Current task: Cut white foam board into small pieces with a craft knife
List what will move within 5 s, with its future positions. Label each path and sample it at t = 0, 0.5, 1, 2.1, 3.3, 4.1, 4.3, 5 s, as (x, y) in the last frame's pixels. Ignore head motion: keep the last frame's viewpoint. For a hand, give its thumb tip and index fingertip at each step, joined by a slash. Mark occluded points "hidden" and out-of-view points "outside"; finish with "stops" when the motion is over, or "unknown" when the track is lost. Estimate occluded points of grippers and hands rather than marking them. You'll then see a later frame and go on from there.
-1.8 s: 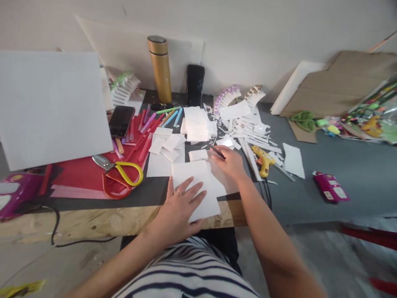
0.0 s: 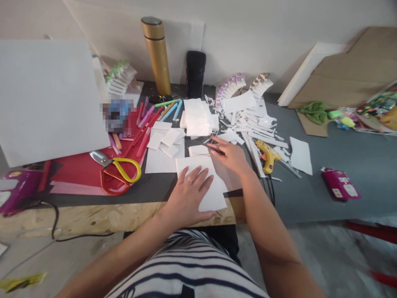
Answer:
craft knife: (215, 149) (215, 149) (214, 147) (231, 139) (232, 155) (223, 150) (242, 153) (237, 162)
large white foam board sheet: (201, 184) (200, 182) (198, 175) (197, 175) (185, 182) (171, 189) (170, 192) (149, 178)
square white foam board sheet: (228, 174) (228, 174) (228, 174) (227, 168) (222, 169) (215, 178) (223, 178) (216, 173)
left hand: (216, 213)/(213, 179) (213, 209)/(212, 176) (210, 200)/(209, 169) (204, 166)/(206, 158) (196, 174)/(195, 163) (187, 176)/(191, 170) (187, 175)/(188, 174) (180, 159)/(179, 160)
right hand: (213, 151)/(206, 146) (213, 151)/(206, 146) (214, 150)/(206, 146) (227, 138)/(223, 133) (227, 160)/(229, 149) (220, 167)/(226, 153) (235, 163)/(247, 165) (237, 166)/(243, 170)

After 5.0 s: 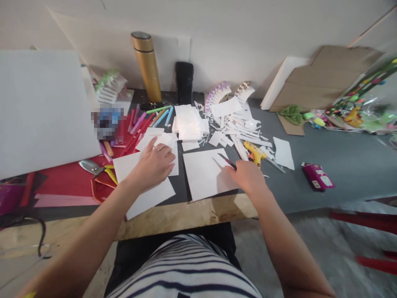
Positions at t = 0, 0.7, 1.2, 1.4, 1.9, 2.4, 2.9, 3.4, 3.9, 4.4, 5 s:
craft knife: (228, 162) (227, 161) (236, 158) (227, 134) (219, 137) (199, 152) stops
small white foam offcut: (216, 139) (216, 139) (216, 139) (216, 139) (214, 140) (192, 156) (190, 157) (191, 157) (191, 156) (191, 157) hidden
left hand: (175, 162)/(174, 163) (189, 197)/(184, 197) (187, 182)/(180, 176) (190, 171)/(186, 150) (194, 178)/(192, 153) (177, 156)/(182, 154) (180, 160)/(185, 154) (177, 158)/(187, 157) (178, 154)/(184, 153) (181, 156)/(188, 154) (197, 175)/(192, 156)
right hand: (228, 166)/(235, 169) (225, 165)/(232, 171) (227, 160)/(234, 165) (222, 145)/(228, 137) (216, 144)/(219, 135) (191, 161)/(202, 156) (187, 161)/(201, 155) (194, 161)/(198, 152) stops

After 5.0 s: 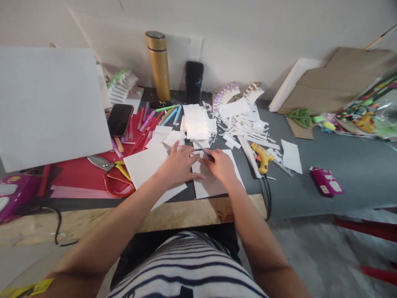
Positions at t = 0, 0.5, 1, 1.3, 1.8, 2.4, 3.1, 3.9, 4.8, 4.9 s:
craft knife: (207, 152) (207, 154) (209, 150) (207, 148) (207, 150) (223, 156) (217, 155) (211, 152) stops
small rectangular white foam piece: (201, 144) (201, 144) (201, 144) (201, 144) (199, 145) (203, 153) (203, 153) (200, 153) hidden hidden
left hand: (204, 175)/(200, 155) (210, 198)/(201, 154) (208, 181)/(202, 152) (181, 142)/(190, 142) (200, 155)/(202, 157) (201, 158)/(202, 157) (200, 157)/(203, 158) (189, 156)/(204, 155) (200, 157)/(205, 155) (200, 157)/(206, 155)
right hand: (203, 158)/(204, 151) (204, 158)/(204, 152) (204, 153)/(205, 151) (203, 154)/(204, 151) (203, 153)/(204, 152) (225, 159)/(218, 157) (220, 160)/(214, 161) (212, 157)/(209, 158) stops

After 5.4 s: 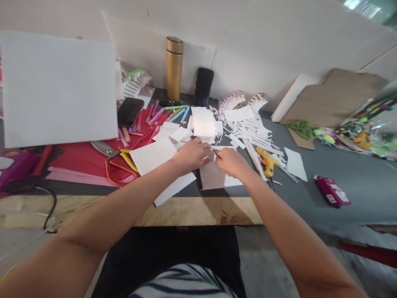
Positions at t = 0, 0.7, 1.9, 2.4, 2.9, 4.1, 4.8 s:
craft knife: (216, 153) (217, 155) (219, 171) (221, 178) (224, 187) (236, 203) (244, 143)
left hand: (209, 160)/(210, 153) (212, 167)/(209, 154) (212, 167)/(209, 155) (212, 168)/(209, 154) (212, 168)/(208, 154) (211, 166)/(208, 155) (204, 152)/(209, 142)
right hand: (220, 158)/(215, 161) (221, 162)/(217, 164) (224, 176)/(218, 173) (227, 188)/(221, 177) (229, 198)/(224, 185) (239, 206)/(229, 192) (242, 145)/(242, 148)

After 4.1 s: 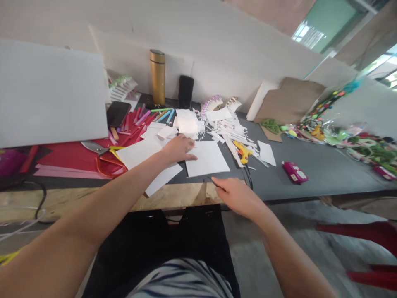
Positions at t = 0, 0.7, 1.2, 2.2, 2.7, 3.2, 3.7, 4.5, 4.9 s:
craft knife: (216, 184) (223, 138) (223, 138) (224, 127) (214, 129) (217, 126) (224, 131) (206, 146) (204, 148)
square white foam board sheet: (205, 158) (205, 158) (206, 161) (204, 144) (194, 146) (194, 146) (204, 155) (206, 164) (206, 164)
left hand: (196, 158)/(193, 150) (189, 146)/(193, 138) (191, 147)/(194, 137) (194, 136)/(195, 127) (188, 129)/(195, 139) (188, 131)/(194, 138) (191, 140)/(188, 131) (194, 155)/(197, 150) (195, 155)/(197, 151)
right hand: (218, 184)/(211, 177) (221, 139)/(222, 142) (215, 141)/(221, 144) (215, 130)/(219, 136) (205, 133)/(210, 138) (208, 131)/(213, 138) (216, 135)/(217, 136) (206, 151)/(199, 144) (206, 153)/(197, 150)

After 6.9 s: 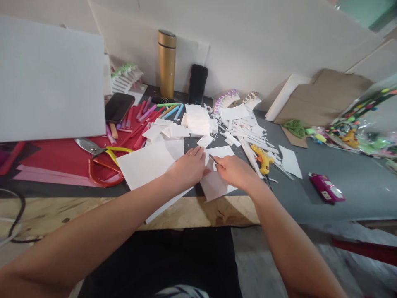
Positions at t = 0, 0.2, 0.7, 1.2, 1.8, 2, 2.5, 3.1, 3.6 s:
craft knife: (214, 160) (215, 162) (216, 166) (218, 168) (220, 174) (221, 176) (226, 187) (230, 194) (231, 197)
left hand: (209, 169)/(204, 153) (209, 170)/(204, 153) (210, 170)/(204, 153) (217, 190)/(205, 153) stops
right hand: (219, 164)/(213, 163) (220, 166)/(214, 164) (221, 172)/(217, 171) (223, 174)/(219, 175) (225, 181)/(220, 178) (227, 185)/(221, 179) (233, 197)/(225, 186) (237, 207)/(229, 192) (240, 211)/(232, 195)

